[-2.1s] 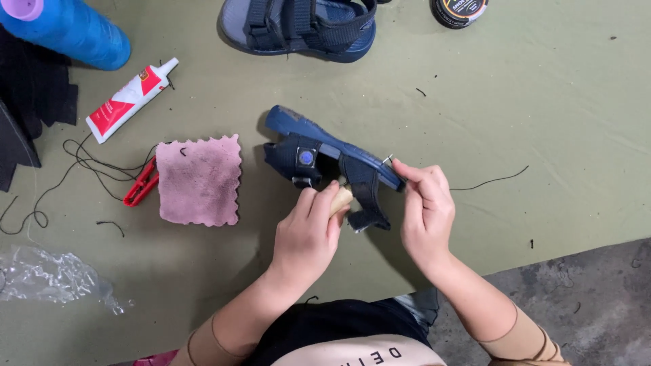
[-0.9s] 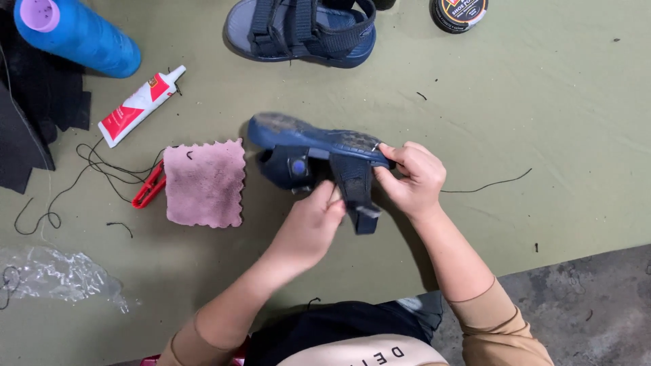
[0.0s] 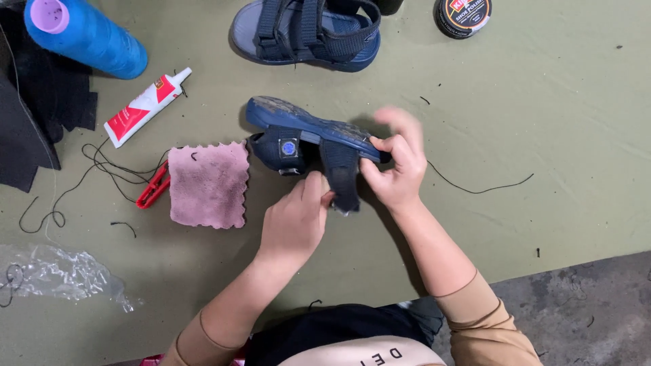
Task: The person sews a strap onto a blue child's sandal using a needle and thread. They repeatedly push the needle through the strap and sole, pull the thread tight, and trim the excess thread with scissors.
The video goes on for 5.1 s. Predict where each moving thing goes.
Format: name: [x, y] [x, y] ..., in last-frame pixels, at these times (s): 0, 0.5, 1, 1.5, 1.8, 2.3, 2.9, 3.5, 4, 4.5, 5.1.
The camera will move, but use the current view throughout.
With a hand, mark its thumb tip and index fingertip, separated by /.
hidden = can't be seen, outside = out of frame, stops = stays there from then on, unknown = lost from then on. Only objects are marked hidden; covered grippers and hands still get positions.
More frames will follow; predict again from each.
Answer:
blue child's sandal: [315, 140] [314, 140] [311, 145] [305, 143] [302, 145] [299, 148] [289, 158] [283, 151] [281, 157] [293, 154] [280, 160]
wooden-handled awl: [325, 193] [318, 193] hidden hidden hidden hidden hidden hidden hidden hidden [270, 222]
black sewing thread: [470, 191] [467, 190] [466, 190] [466, 189] [465, 185] [462, 186] [459, 185] [454, 191] [449, 197] [455, 189] [443, 188]
left hand: [330, 193]/[319, 187] [321, 202]/[319, 195] [304, 199]/[320, 219] [310, 219]/[311, 227] [308, 225]/[308, 223] [302, 233]/[302, 233] [298, 245]/[305, 241] [300, 228]/[299, 225] [298, 219]/[292, 213] [288, 226]/[288, 216] [290, 242]/[278, 242]
right hand: [367, 145]/[374, 143] [360, 152]/[371, 138] [351, 157]/[385, 136] [345, 158]/[380, 134] [343, 161]/[373, 137] [337, 163]/[354, 139] [331, 177]/[345, 146] [309, 208]/[326, 140] [329, 155]/[327, 139] [331, 176]/[355, 172] [330, 173]/[340, 186]

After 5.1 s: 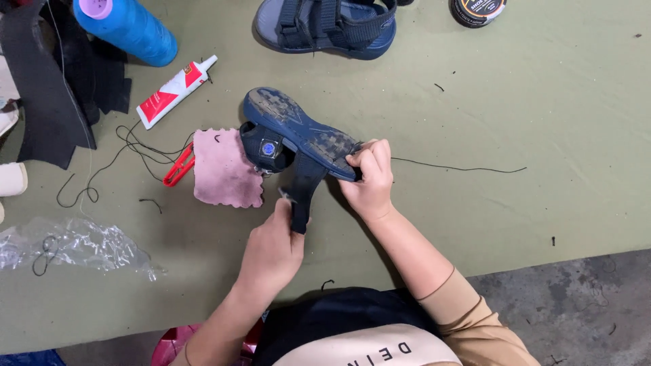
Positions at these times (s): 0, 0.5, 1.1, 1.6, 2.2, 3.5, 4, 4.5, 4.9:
blue child's sandal: [297, 140] [290, 150] [293, 158] [341, 150] [334, 207] [353, 127] [342, 129] [358, 106] [339, 148]
wooden-handled awl: [286, 200] [282, 195] [276, 188] hidden hidden [341, 199] [354, 221] [376, 168] [337, 252]
black sewing thread: [456, 169] [451, 167] [460, 167] [477, 172] hidden [466, 165] stops
pink cloth: [226, 170] [226, 170] [213, 166] [226, 171] stops
left hand: [304, 220]/[293, 220] [293, 242]/[295, 234] [282, 207]/[270, 213] [302, 165]/[324, 127] [318, 182]/[293, 205] [362, 167]/[357, 150] [382, 165]/[382, 159] [372, 173]/[376, 168] [373, 193]/[389, 183]
right hand: [344, 154]/[354, 167] [340, 163]/[349, 172] [329, 149]/[348, 154] [361, 152]/[384, 149] [365, 192]/[397, 179] [410, 153]/[405, 118] [370, 135]/[372, 123] [393, 137]/[393, 141] [377, 159]/[381, 159]

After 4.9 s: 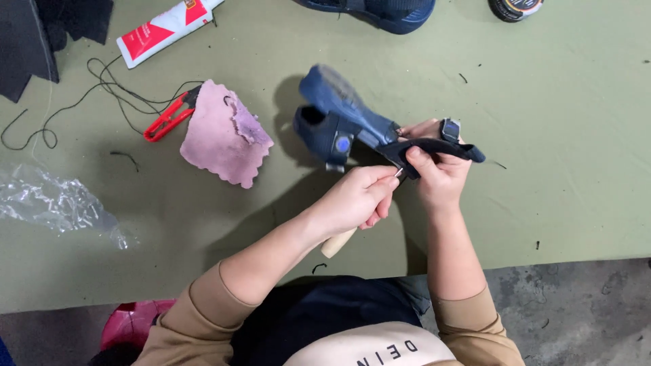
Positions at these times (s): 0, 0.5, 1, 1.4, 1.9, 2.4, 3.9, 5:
blue child's sandal: [364, 127] [366, 135] [379, 102] [377, 91] [383, 94] [387, 101] [380, 112] [377, 116]
wooden-handled awl: [342, 238] [357, 239] [373, 244] [367, 249] [372, 260] [377, 262] [413, 163] hidden
black sewing thread: [496, 164] [496, 164] [496, 164] [496, 164] [496, 164] hidden [410, 159] [392, 146]
left hand: [390, 180]/[405, 172] [403, 181]/[420, 180] [413, 171]/[426, 190] [405, 174]/[416, 165] [415, 188]/[420, 162] [413, 187]/[432, 141] [404, 170]/[396, 172] [370, 125]/[365, 101]
right hand: [405, 145]/[407, 146] [418, 144]/[417, 144] [432, 128]/[430, 134] [437, 122]/[426, 126] [461, 120]/[442, 122] [469, 124]/[454, 130] [440, 126]/[434, 126] [426, 124]/[422, 130]

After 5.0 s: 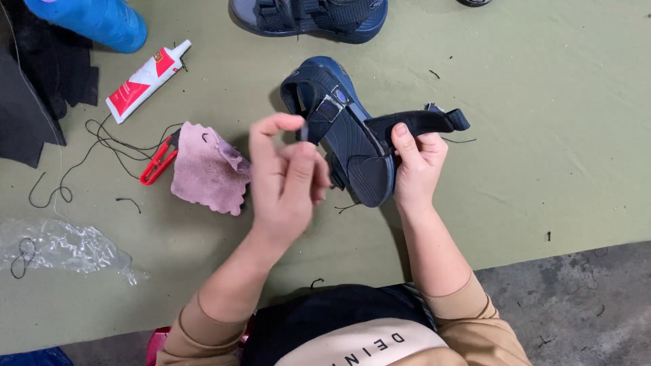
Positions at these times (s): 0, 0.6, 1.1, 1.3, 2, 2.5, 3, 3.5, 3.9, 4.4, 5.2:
blue child's sandal: [344, 130] [339, 123] [351, 121] [350, 123] [364, 120] [377, 120] [382, 90] stops
wooden-handled awl: hidden [348, 177] [291, 226] [301, 215] [191, 313] [251, 252] [293, 211] [324, 201] [354, 192] stops
black sewing thread: [351, 163] [371, 161] [346, 208] [345, 200] [338, 186] [280, 101] [307, 104] [314, 106] [317, 107] [409, 113] [316, 88]
left hand: [314, 150]/[307, 127] [369, 172]/[369, 181] [323, 227]/[334, 239] [307, 222]/[334, 221] [105, 316]/[104, 339] [93, 41]/outside [360, 212]/[355, 193] [395, 143]/[397, 140] [402, 138]/[395, 142] [401, 91]/[404, 102] [518, 73]/[514, 80]
right hand: [399, 129]/[396, 135] [391, 125]/[395, 122] [401, 112]/[399, 118] [395, 118]/[392, 123] [413, 109]/[410, 109] [448, 115]/[437, 157] [408, 143]/[414, 126] [425, 130]/[425, 131] [437, 124]/[433, 129] [443, 120]/[440, 123] [431, 124]/[433, 123]

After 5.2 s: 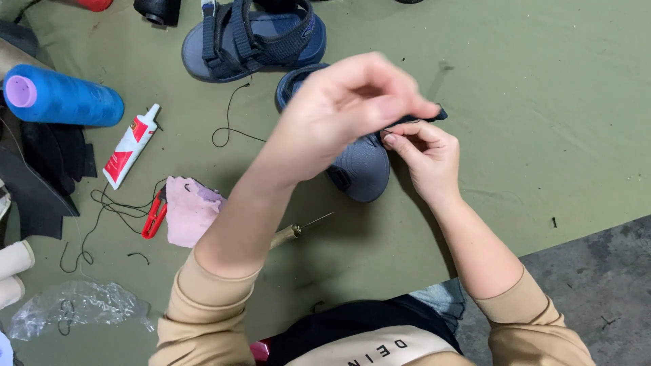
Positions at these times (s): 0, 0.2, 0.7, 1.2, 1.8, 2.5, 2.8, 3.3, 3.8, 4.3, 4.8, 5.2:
blue child's sandal: [354, 161] [354, 161] [354, 161] [354, 161] [354, 161] [354, 161] [354, 161] [354, 161] [337, 125] [322, 112] stops
black sewing thread: [249, 135] [255, 140] [271, 146] [263, 142] [264, 139] [262, 137] [264, 137] [377, 148] [375, 148] [392, 142] stops
left hand: [400, 100]/[405, 104] [434, 77]/[443, 73] [375, 132]/[381, 116] [364, 131]/[369, 126] [371, 146]/[369, 153] [370, 146]/[375, 148] [369, 146]/[372, 147] [365, 148]/[368, 147] [330, 151]/[334, 156] [353, 149]/[352, 164] [338, 147]/[333, 155] [360, 129]/[367, 135]
right hand: [388, 136]/[389, 134] [387, 139]/[392, 128] [387, 138]/[392, 128] [386, 142]/[391, 148] [391, 137]/[387, 144] [375, 146]/[382, 142] [374, 146]/[380, 142] [390, 154]/[397, 152] [462, 116]/[460, 122] [436, 99]/[437, 105] [440, 96]/[441, 103] [446, 120]/[455, 125]

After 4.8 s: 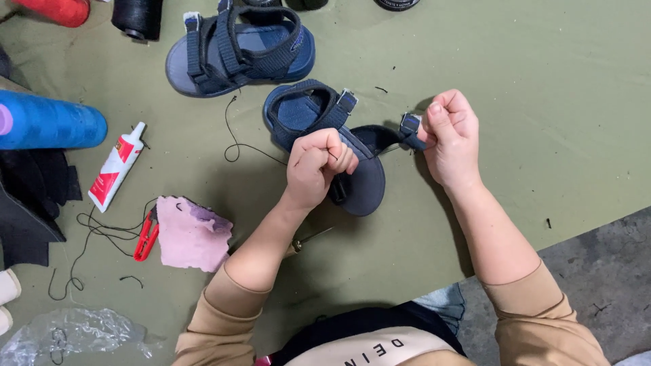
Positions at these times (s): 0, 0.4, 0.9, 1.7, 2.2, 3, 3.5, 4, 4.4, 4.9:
black sewing thread: [387, 150] [385, 153] [258, 161] [337, 152] [397, 58] [406, 83] [407, 84] [398, 87] [387, 93] [401, 159]
left hand: [334, 159]/[328, 167] [355, 140]/[362, 146] [362, 133]/[359, 154] [306, 135]/[295, 152] [405, 131]/[403, 118] [380, 158]/[383, 157] [377, 149]/[373, 152] stops
right hand: [433, 102]/[434, 109] [443, 131]/[451, 135] [349, 136]/[348, 137] [371, 155]/[373, 145] [387, 147]/[387, 159] [390, 138]/[383, 152] [392, 159]/[388, 141] [377, 160]/[380, 146] [396, 163]/[396, 163] [492, 203]/[497, 170]

